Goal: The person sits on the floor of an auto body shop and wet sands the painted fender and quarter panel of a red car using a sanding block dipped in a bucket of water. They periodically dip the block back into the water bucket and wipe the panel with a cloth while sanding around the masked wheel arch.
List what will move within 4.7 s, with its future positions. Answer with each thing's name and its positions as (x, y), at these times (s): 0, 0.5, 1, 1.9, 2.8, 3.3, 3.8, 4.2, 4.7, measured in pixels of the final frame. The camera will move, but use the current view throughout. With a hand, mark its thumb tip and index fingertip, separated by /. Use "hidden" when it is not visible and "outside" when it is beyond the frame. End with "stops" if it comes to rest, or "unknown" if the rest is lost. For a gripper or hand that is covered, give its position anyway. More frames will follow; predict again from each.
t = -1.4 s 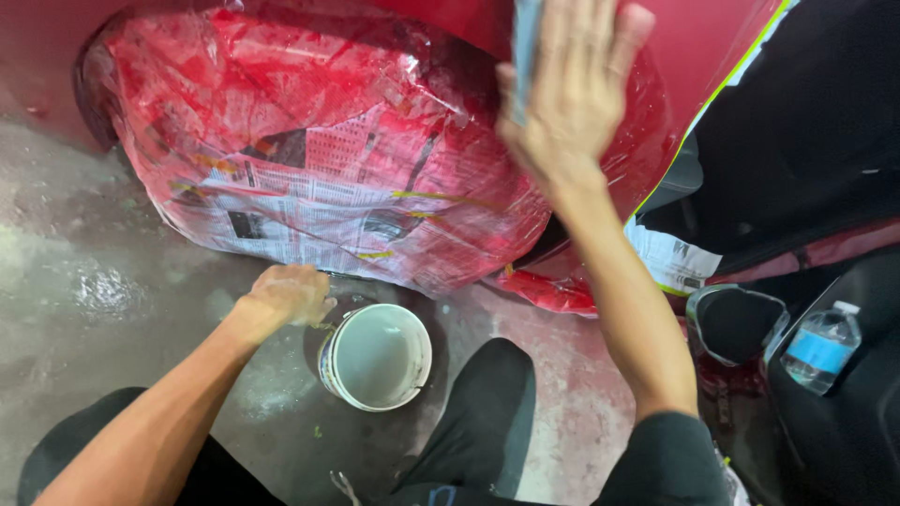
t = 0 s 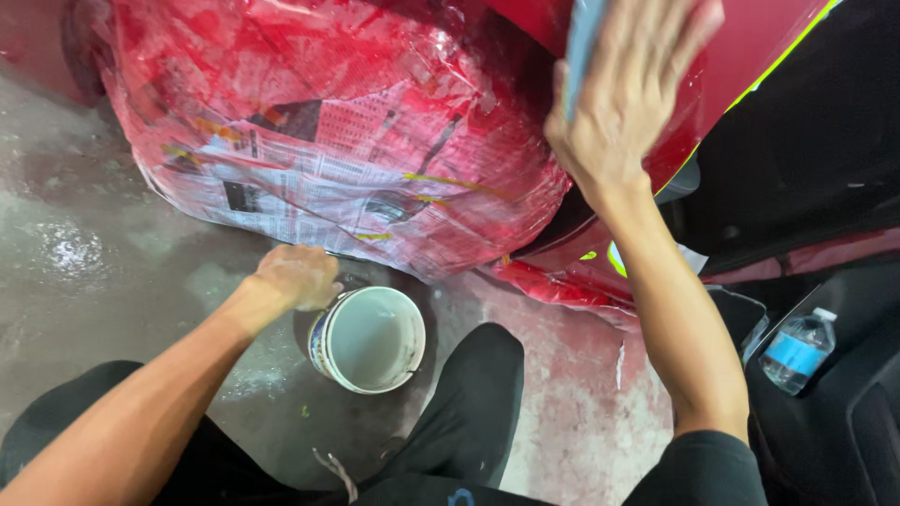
blue-gray sanding block: (585, 53) (593, 68) (621, 97) (588, 40) (532, 38) (527, 53) (592, 104) (587, 102) (536, 69)
right hand: (578, 87)/(644, 21) (574, 87)/(632, 14) (579, 78)/(655, 7) (558, 63)/outside (564, 91)/(591, 10) (578, 90)/(562, 25) (573, 96)/(569, 39) (579, 103)/(565, 43) (569, 79)/(541, 18)

